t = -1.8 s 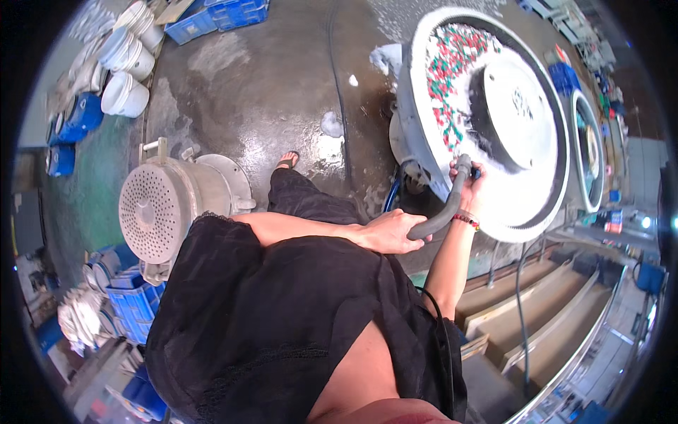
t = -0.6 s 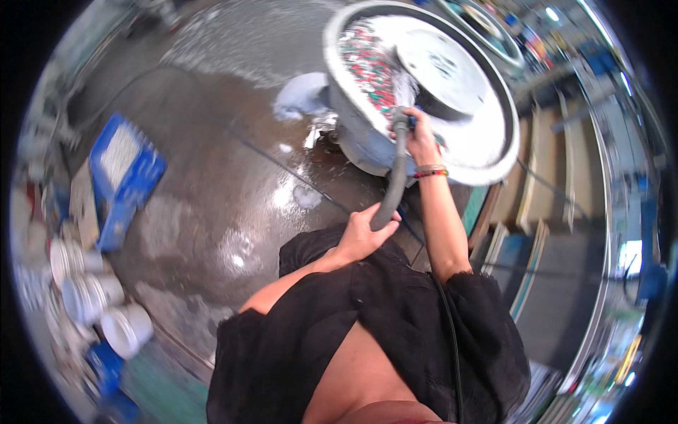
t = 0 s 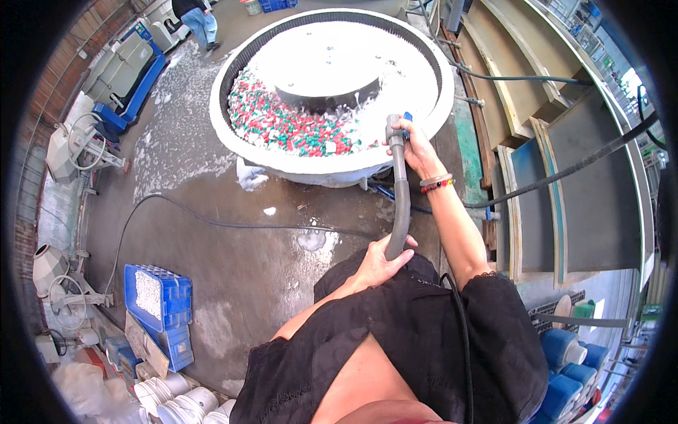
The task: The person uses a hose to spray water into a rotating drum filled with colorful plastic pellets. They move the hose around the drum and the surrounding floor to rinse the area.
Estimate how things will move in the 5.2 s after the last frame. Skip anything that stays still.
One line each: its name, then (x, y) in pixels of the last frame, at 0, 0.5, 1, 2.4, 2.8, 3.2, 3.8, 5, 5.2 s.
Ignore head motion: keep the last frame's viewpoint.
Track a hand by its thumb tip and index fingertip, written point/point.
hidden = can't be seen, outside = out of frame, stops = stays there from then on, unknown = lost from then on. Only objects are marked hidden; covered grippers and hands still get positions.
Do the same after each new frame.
gray water hose with blue valve: (402, 201) (446, 199) (477, 210) (432, 277) (438, 258) (411, 245) (317, 248) (304, 270) (360, 243)
left hand: (411, 254)/(411, 245) (464, 241)/(463, 235) (491, 252)/(490, 245) (471, 277)/(465, 273) (479, 270)/(473, 265) (446, 272)/(432, 267) (337, 292)/(328, 282) (345, 306)/(342, 297) (388, 288)/(387, 278)
right hand: (396, 125)/(393, 125) (434, 142)/(427, 139) (465, 144)/(456, 136) (381, 267)/(380, 267) (384, 240)/(383, 242) (358, 220)/(357, 225) (281, 214)/(286, 220) (253, 218)/(253, 212) (323, 178)/(319, 177)

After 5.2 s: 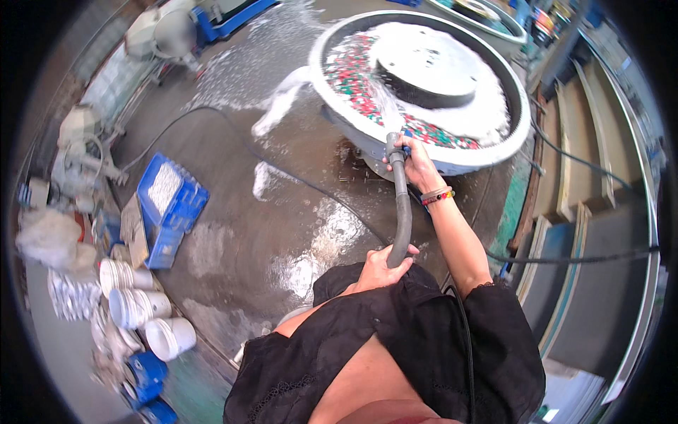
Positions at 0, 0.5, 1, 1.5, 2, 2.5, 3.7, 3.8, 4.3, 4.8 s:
gray water hose with blue valve: (404, 210) (482, 225) (444, 195) (379, 145) (366, 145) (397, 162) (508, 184) (515, 185) (498, 220) (514, 228)
left hand: (410, 260)/(413, 250) (481, 271)/(483, 262) (459, 238)/(455, 227) (384, 177)/(384, 167) (362, 171)/(360, 160) (380, 187)/(385, 172) (511, 223)/(511, 217) (519, 218)/(518, 211) (498, 259)/(498, 251) (514, 251)/(512, 250)
right hand: (397, 142)/(392, 142) (485, 162)/(478, 159) (426, 135)/(420, 135) (370, 92)/(367, 96) (365, 101)/(363, 107) (425, 118)/(422, 121) (448, 354)/(445, 354) (442, 355)/(438, 355) (462, 310)/(460, 306) (470, 300)/(466, 306)

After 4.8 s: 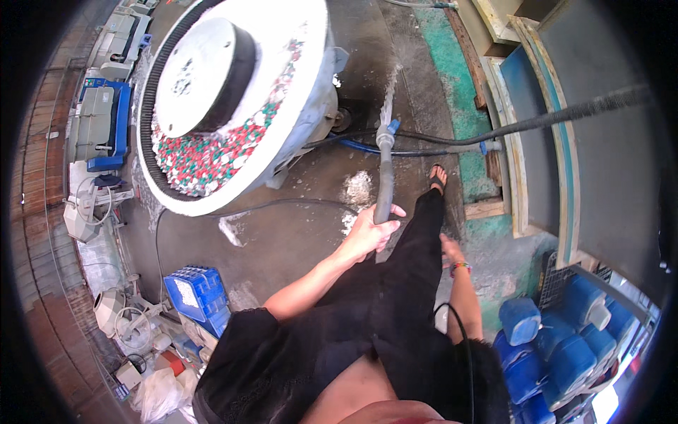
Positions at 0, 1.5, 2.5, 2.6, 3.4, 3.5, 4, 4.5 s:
gray water hose with blue valve: (386, 185) (384, 25) (363, 35) (363, 34) (361, 132) (349, 176) (271, 315) (268, 334)
left hand: (398, 223)/(400, 217) (401, 43)/(397, 38) (374, 45)/(371, 43) (374, 45)/(371, 43) (379, 141)/(375, 136) (368, 183)/(363, 178) (290, 315)/(279, 308) (276, 329)/(269, 325)

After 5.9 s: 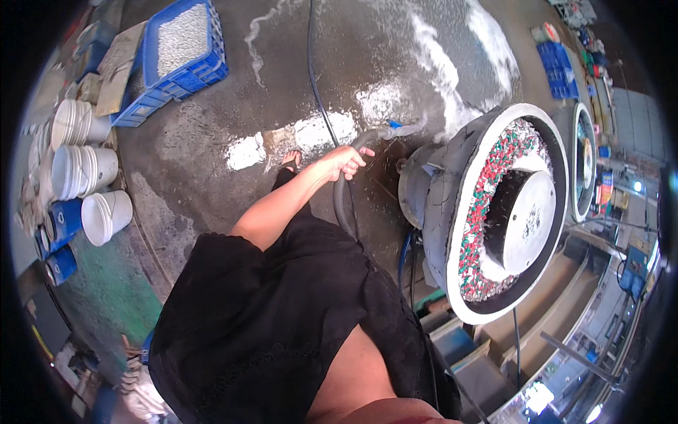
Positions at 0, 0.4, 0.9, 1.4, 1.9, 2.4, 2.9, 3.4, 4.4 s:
gray water hose with blue valve: (362, 139) (358, 114) (365, 80) (329, 43) (340, 19) outside (290, 23) (368, 56) (374, 53)
left hand: (363, 164)/(372, 156) (356, 134)/(366, 131) (357, 103)/(368, 98) (340, 65)/(343, 57) (345, 41)/(351, 33) (362, 32)/(364, 15) (320, 42)/(318, 27) (363, 81)/(371, 77) (366, 76)/(376, 77)
right hand: (384, 287)/(383, 282) (382, 267)/(380, 261) (368, 283)/(367, 274) (359, 259)/(357, 250) (347, 248)/(347, 241) (361, 258)/(360, 250) (362, 260)/(360, 253) (349, 244)/(353, 236) (353, 249)/(356, 238)

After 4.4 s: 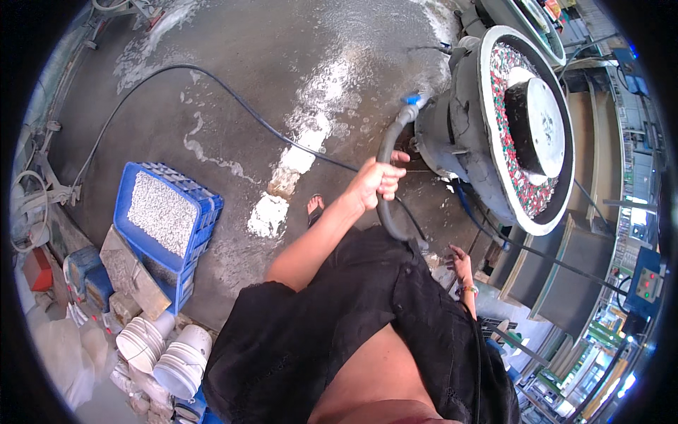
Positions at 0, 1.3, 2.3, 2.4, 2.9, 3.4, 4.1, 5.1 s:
gray water hose with blue valve: (388, 141) (519, 275) (548, 259) (547, 255) (548, 223) (545, 200) (549, 193) (487, 300)
left hand: (403, 172)/(407, 162) (515, 285)/(515, 282) (545, 270)/(544, 266) (544, 266)/(543, 263) (546, 231)/(546, 227) (543, 210)/(542, 206) (547, 201)/(547, 197) (491, 303)/(486, 298)
right hand: (453, 258)/(449, 248) (424, 367)/(430, 361) (476, 326)/(477, 321) (491, 314)/(492, 310) (493, 289)/(499, 282) (504, 285)/(507, 276) (502, 287)/(506, 277) (505, 290)/(502, 285)

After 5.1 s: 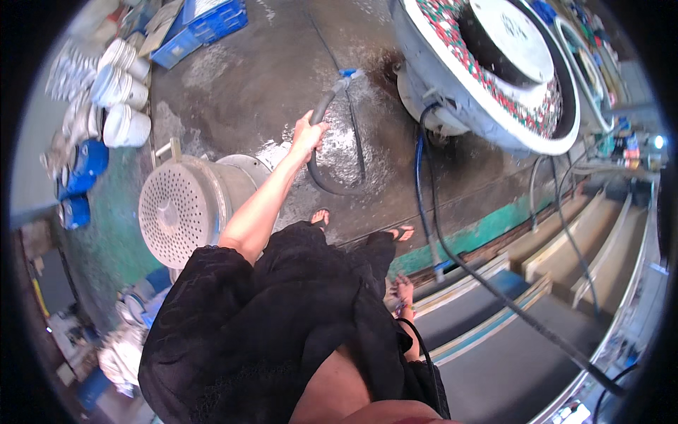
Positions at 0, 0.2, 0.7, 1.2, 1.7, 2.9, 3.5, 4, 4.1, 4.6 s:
gray water hose with blue valve: (322, 105) (298, 91) (269, 64) outside outside outside outside outside outside outside
left hand: (328, 128)/(326, 115) (306, 113)/(306, 96) (284, 79)/(281, 65) (270, 5)/(272, 1) outside outside outside outside outside outside
right hand: (394, 279)/(397, 273) (404, 277)/(403, 274) (416, 210)/(416, 202) (350, 19)/outside (379, 43)/(381, 35) (323, 167)/(328, 168) (311, 190)/(313, 189) (329, 155)/(334, 155) (334, 137)/(338, 137) (309, 118)/(312, 119)

